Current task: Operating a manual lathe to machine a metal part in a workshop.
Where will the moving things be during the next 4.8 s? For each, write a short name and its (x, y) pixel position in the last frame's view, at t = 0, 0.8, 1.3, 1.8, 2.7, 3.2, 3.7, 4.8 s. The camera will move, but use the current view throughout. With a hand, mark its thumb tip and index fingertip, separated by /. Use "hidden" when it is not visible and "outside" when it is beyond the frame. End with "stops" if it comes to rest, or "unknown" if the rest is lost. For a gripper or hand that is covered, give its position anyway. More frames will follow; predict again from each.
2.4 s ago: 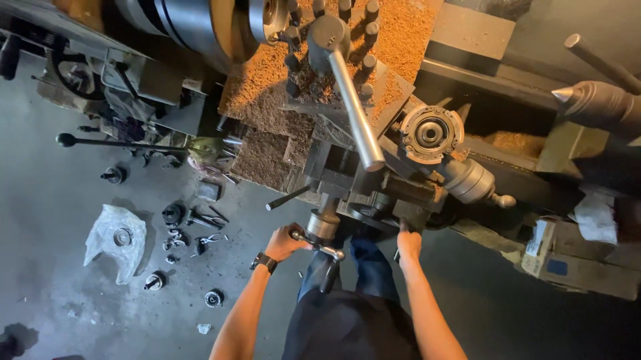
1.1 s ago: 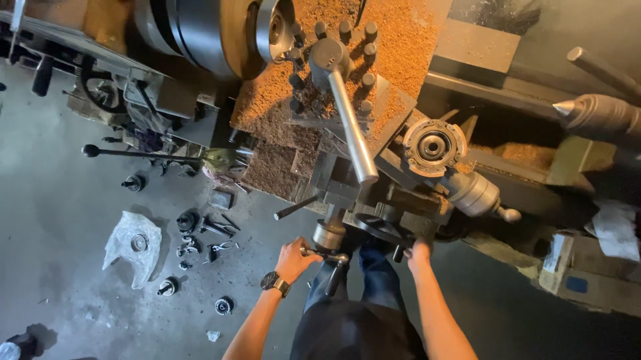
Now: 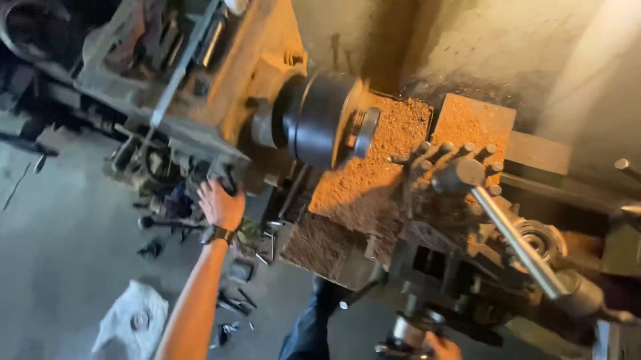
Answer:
round steel lathe chuck: (322, 120) (322, 120) (322, 120) (322, 120) (327, 118) (324, 122) (324, 102) (346, 135)
hollow brass cylinder: hidden hidden hidden hidden (354, 304) (354, 285) (365, 280) (347, 44)
left hand: (240, 185)/(219, 180) (301, 267)/(304, 255) (271, 195)/(271, 188) (351, 157)/(357, 143) (378, 83)/(362, 87) (345, 200)/(342, 174) (343, 145)/(336, 115) (303, 152)/(315, 145)
right hand: (429, 337)/(429, 338) (579, 281)/(598, 263) (511, 290)/(533, 281) (502, 301)/(510, 284) (325, 309)/(337, 297) (331, 291)/(340, 285) (340, 279)/(349, 275) (305, 31)/(315, 30)

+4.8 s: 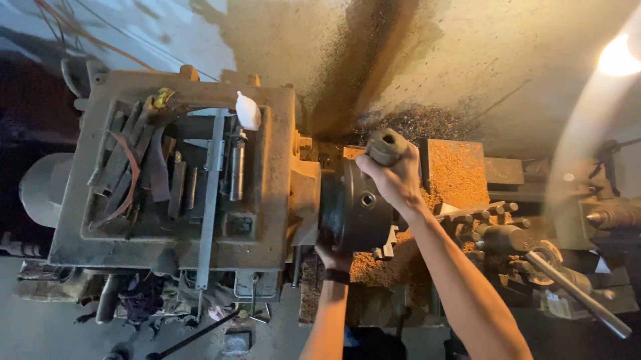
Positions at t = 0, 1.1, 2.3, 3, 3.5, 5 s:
black carriage handwheel: (496, 331) (496, 331) (496, 331) (496, 331) (481, 321) (453, 318)
round steel lathe chuck: (363, 205) (352, 204) (382, 214) stops
hollow brass cylinder: (386, 150) (414, 289) hidden hidden (466, 285) (466, 285)
small black-handled switch lever: (254, 294) hidden (266, 290) (266, 285) stops
left hand: (319, 228)/(328, 218) (331, 254)/(339, 245) (290, 305)/(278, 313) (351, 326)/(348, 333) outside outside
right hand: (362, 158)/(369, 153) (410, 285)/(413, 282) outside/(508, 346) outside/(504, 357) (500, 357)/(491, 357) (480, 345)/(481, 346)

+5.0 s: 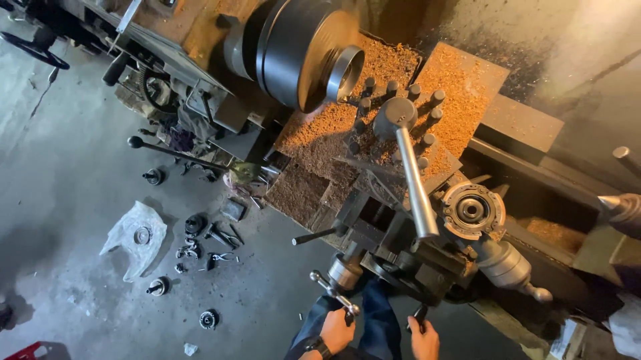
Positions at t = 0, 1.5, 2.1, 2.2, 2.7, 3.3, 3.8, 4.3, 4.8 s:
chrome ball crank handle: (335, 294) (335, 292) (331, 293) (330, 291) (341, 295) (341, 295) (352, 304) (360, 311) (358, 307)
black carriage handwheel: (403, 282) (398, 276) (393, 279) (394, 278) (411, 281) (412, 291) (414, 286) (429, 298) (429, 298)
hollow brass cylinder: (446, 262) (446, 262) (446, 262) (446, 262) (446, 262) (446, 262) (446, 262) (446, 262) (453, 291)
left hand: (353, 320)/(354, 315) (337, 274)/(349, 279) (333, 275)/(340, 280) (332, 275)/(339, 280) (244, 151)/(233, 151) (296, 211)/(294, 201) (386, 348)/(392, 335) (393, 357)/(396, 343) (323, 286)/(327, 274)
right hand: (410, 316)/(414, 321) (420, 285)/(424, 288) (425, 288)/(422, 287) (425, 289)/(423, 288) (386, 278)/(401, 280) (411, 299)/(417, 304) (411, 292)/(418, 299) (451, 308)/(464, 293) (445, 288)/(447, 285)

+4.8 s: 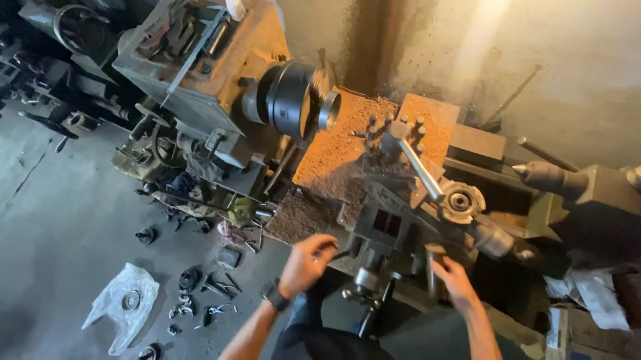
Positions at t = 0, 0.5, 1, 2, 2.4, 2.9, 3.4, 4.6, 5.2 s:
round steel lathe chuck: (295, 100) (297, 100) (294, 86) (310, 118) (323, 126) (320, 128) (302, 103) stops
hollow brass cylinder: (437, 270) (340, 261) (316, 261) (338, 119) (305, 69) (302, 73) (317, 216) hidden hidden
small black-handled switch lever: (213, 150) (213, 150) (213, 150) (213, 150) (213, 150) (213, 150) hidden hidden (225, 143)
left hand: (334, 249)/(336, 240) (332, 68)/(323, 63) (321, 85)/(313, 79) (284, 144)/(296, 140) (297, 143)/(308, 141) (301, 147)/(313, 142) (293, 175)/(301, 177) (304, 200)/(303, 203) (228, 155)/(225, 159)
right hand: (429, 265)/(431, 266) (316, 249)/(325, 246) (296, 247)/(304, 243) (298, 102)/(306, 99) (274, 55)/(282, 54) (273, 60)/(278, 57) (310, 186)/(307, 192) (392, 272)/(393, 263) (371, 281)/(369, 274)

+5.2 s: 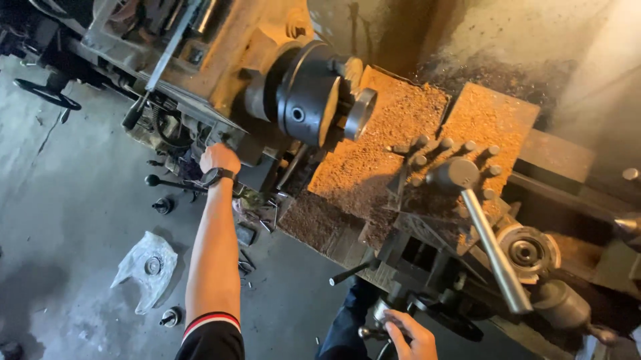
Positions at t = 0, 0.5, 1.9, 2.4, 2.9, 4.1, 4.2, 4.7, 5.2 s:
chrome ball crank handle: (382, 331) (371, 328) (361, 344) (357, 339) (361, 331) (365, 320) stops
black carriage handwheel: (449, 318) (449, 318) hidden hidden (428, 307) (426, 301) (425, 301) (423, 301) (419, 300)
small black-handled switch lever: (220, 148) (243, 149) stops
left hand: (229, 151)/(227, 155) (363, 341)/(357, 342) (358, 355)/(359, 328) (365, 358)/(352, 334) (368, 351)/(362, 336) (364, 326)/(352, 319) (367, 325)/(354, 317) stops
right hand: (389, 324)/(388, 312) (437, 346)/(437, 345) unknown

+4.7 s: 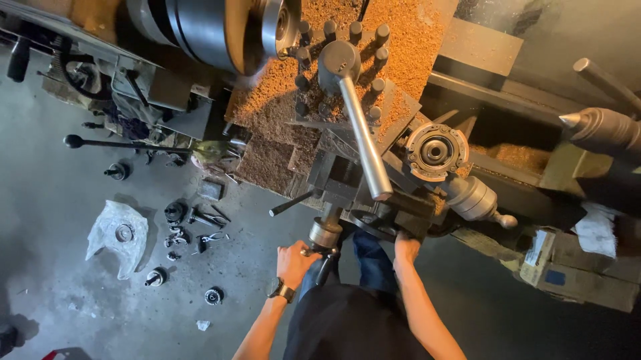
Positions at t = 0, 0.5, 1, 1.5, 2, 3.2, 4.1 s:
small black-handled switch lever: (136, 88) (136, 88) (136, 88) (136, 88) (136, 88) (117, 91) (119, 92)
left hand: (320, 255)/(307, 251) (321, 254)/(309, 250) (325, 257)/(311, 246) (381, 244)/(374, 235) (385, 244)/(383, 234) (116, 103)/(98, 84) (273, 162)/(276, 139)
right hand: (400, 228)/(411, 235) (411, 227)/(411, 228) (416, 228)/(413, 229) (408, 229)/(410, 220) (409, 230)/(408, 230) (288, 148)/(315, 97) (311, 140)/(322, 103)

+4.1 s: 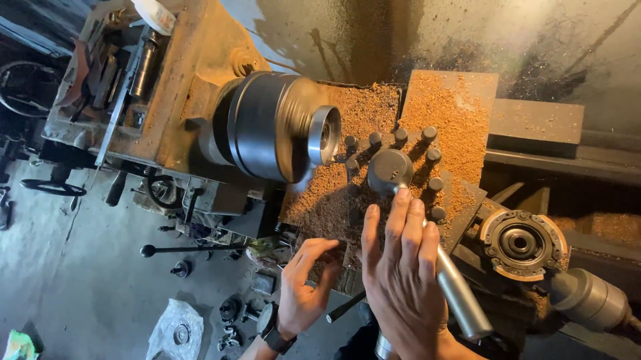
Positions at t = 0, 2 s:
left hand: (332, 266)/(334, 242) (246, 195)/(254, 196)

